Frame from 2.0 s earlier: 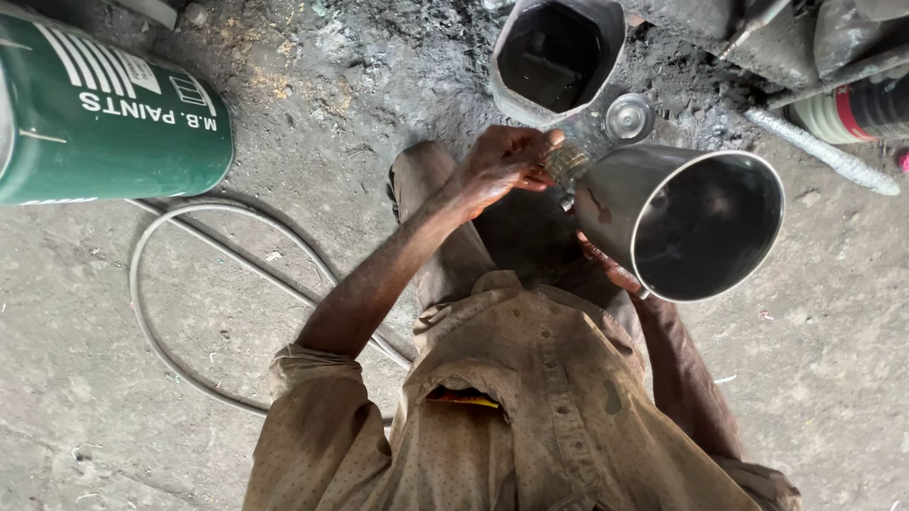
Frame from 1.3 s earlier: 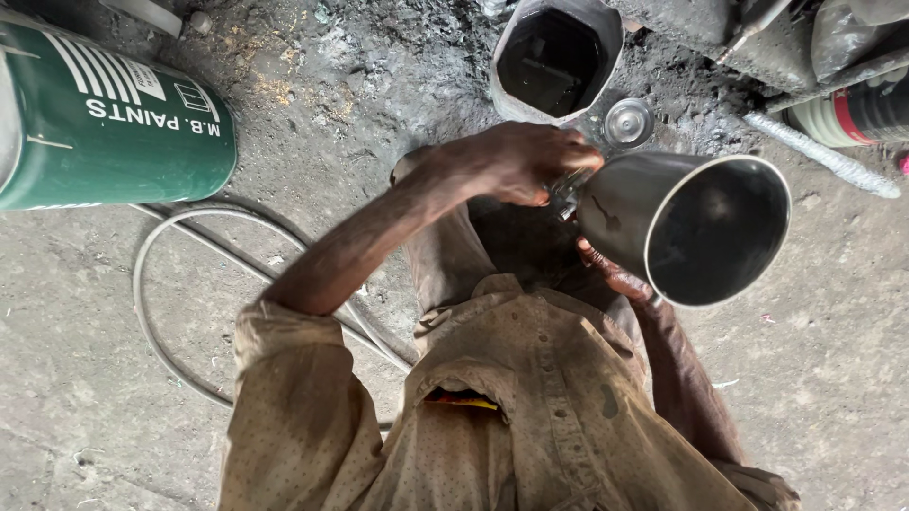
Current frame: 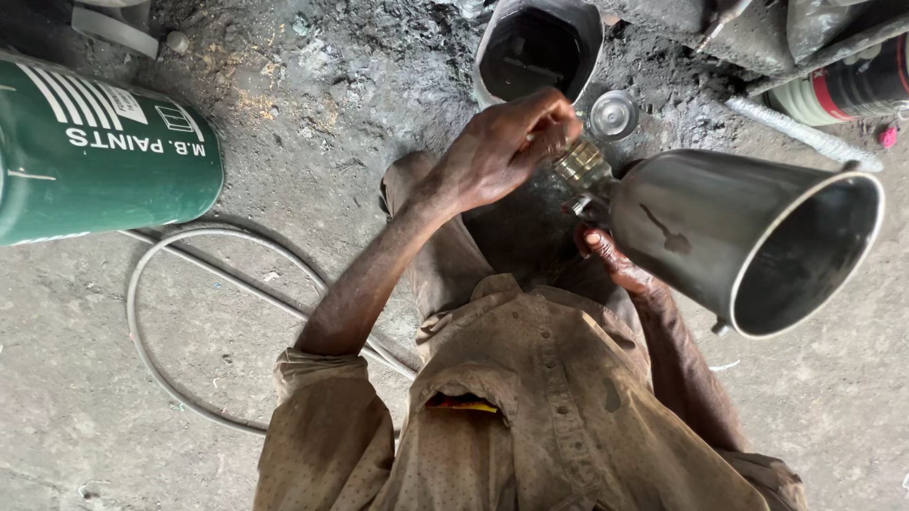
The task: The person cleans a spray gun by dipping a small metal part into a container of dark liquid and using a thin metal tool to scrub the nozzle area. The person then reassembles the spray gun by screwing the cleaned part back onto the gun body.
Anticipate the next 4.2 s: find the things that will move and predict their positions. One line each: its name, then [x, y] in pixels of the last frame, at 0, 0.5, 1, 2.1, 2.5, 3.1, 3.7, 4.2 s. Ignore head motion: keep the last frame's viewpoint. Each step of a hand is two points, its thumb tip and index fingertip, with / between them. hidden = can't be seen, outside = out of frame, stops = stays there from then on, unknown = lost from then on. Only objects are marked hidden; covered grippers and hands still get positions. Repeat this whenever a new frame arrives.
metal spray gun with cup: [689, 227] [637, 212] [618, 212] [625, 243] [624, 324] [606, 402] [604, 409] [607, 413]
brass nozzle cap: [577, 163] hidden hidden hidden [556, 243] [568, 298] [567, 301] [581, 304]
left hand: [576, 146]/[573, 125] [548, 182]/[561, 161] [538, 190]/[538, 178] [540, 241]/[576, 189] [604, 365]/[609, 262] [562, 300]/[568, 264] [575, 287]/[565, 285] [586, 286]/[590, 291]
right hand: [593, 232]/[590, 230] [553, 240]/[555, 244] [546, 244]/[534, 230] [630, 268]/[616, 242] [613, 299]/[592, 276] [596, 320]/[569, 306] [579, 306]/[555, 311] [605, 307]/[561, 318]

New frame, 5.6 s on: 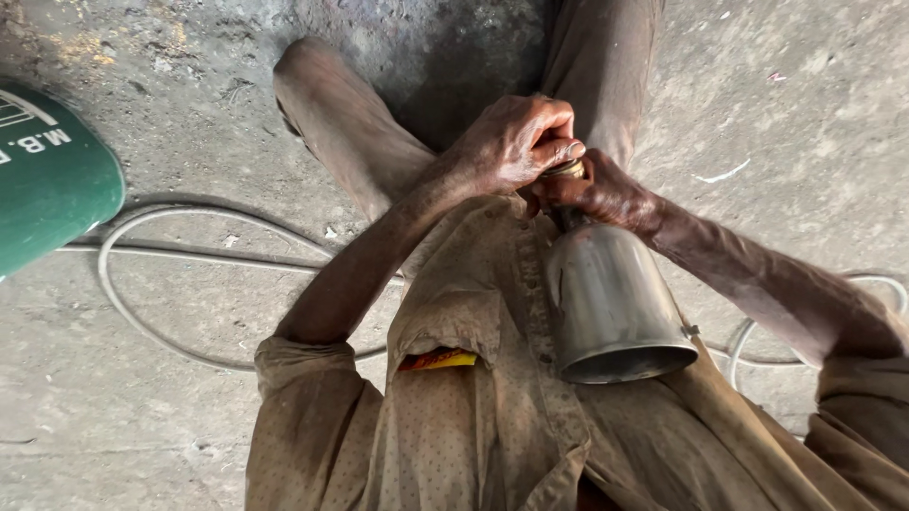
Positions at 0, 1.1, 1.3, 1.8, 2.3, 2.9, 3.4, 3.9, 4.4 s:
metal spray gun with cup: [599, 273] [576, 269] [568, 260] [555, 126] outside outside outside outside [406, 23]
brass nozzle cap: [565, 168] [535, 174] [535, 168] hidden hidden hidden hidden hidden hidden
left hand: [580, 148]/[557, 150] [515, 168]/[540, 140] [520, 153]/[536, 130] [551, 165]/[500, 37] [568, 41]/outside outside outside [495, 14]/outside [465, 58]/[356, 25]
right hand: [541, 193]/[525, 183] [514, 193]/[502, 189] [517, 185]/[506, 183] [559, 68]/[517, 52] [495, 34]/[488, 25] outside outside [528, 14]/outside outside

